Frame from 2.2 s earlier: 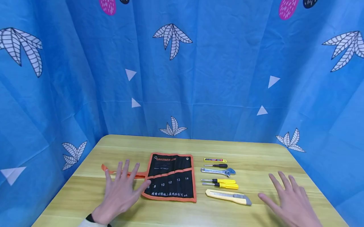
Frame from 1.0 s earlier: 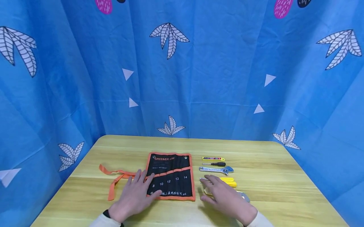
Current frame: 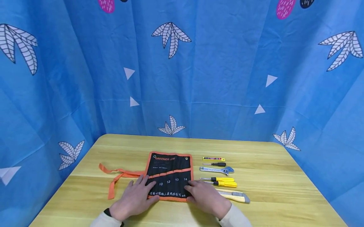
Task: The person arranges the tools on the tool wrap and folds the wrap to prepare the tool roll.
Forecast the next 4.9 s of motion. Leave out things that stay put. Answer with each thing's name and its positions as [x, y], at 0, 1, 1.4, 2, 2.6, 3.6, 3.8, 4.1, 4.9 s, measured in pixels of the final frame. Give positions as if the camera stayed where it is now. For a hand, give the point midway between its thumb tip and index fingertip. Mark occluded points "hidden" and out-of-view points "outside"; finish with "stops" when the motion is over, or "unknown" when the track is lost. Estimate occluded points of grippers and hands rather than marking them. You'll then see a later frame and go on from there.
black tool wrap with orange trim: [169, 176] [168, 179] [168, 179] [167, 180] [167, 183] stops
right hand: [186, 192] [187, 191] [186, 194] [183, 190] [183, 197] [184, 195] [185, 196] [184, 198] [182, 199]

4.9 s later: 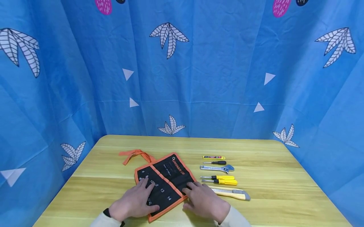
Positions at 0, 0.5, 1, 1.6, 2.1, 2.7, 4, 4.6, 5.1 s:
right hand: [183, 197] [182, 198] [184, 192] [183, 196] [184, 195] [183, 195] [228, 189] [232, 193] [231, 193]

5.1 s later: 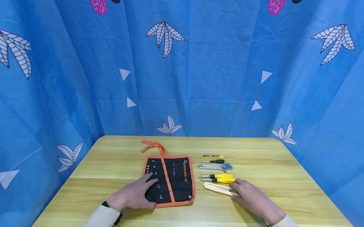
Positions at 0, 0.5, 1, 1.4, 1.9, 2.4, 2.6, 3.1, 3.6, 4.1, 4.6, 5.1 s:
pale yellow utility knife: [225, 190] [223, 187] [214, 185] [205, 186] [200, 190] [196, 193] [196, 193] [195, 191] [192, 192] [189, 193] [188, 193] [186, 194]
right hand: [230, 192] [228, 188] [220, 186] [211, 186] [207, 190] [202, 191] [201, 191] [201, 190] [198, 191] [200, 192] [205, 192] [200, 192]

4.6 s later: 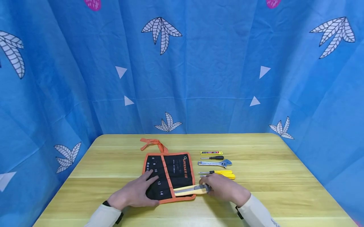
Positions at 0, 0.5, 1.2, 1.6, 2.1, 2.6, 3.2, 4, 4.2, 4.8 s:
pale yellow utility knife: [188, 190] [186, 191] [183, 190] [180, 191] [178, 191] stops
right hand: [205, 189] [200, 189] [202, 189] [196, 189] [195, 188] [190, 190] [189, 191] [187, 191] [186, 192] [194, 188]

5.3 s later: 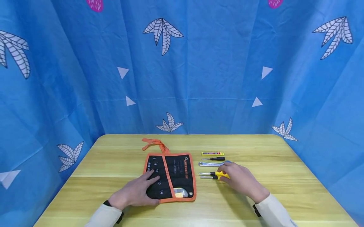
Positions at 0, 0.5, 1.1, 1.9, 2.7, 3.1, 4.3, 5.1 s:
yellow-handled screwdriver: [219, 177] [220, 177] [220, 179] [217, 181] [200, 180] [195, 181] [188, 184] [185, 183]
right hand: [220, 176] [225, 177] [227, 180] [225, 182] [208, 180] [203, 181] [197, 183] [199, 183]

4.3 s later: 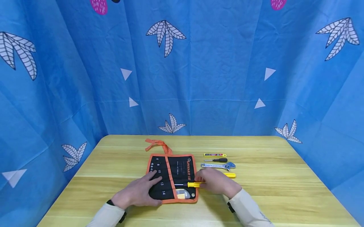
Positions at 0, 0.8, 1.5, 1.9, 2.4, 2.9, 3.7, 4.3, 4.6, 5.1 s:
yellow-handled screwdriver: [191, 185] [187, 184] [182, 184] [182, 184] [182, 184] [181, 184] [180, 184] [177, 184] stops
right hand: [199, 184] [201, 184] [194, 184] [194, 182] [194, 183] stops

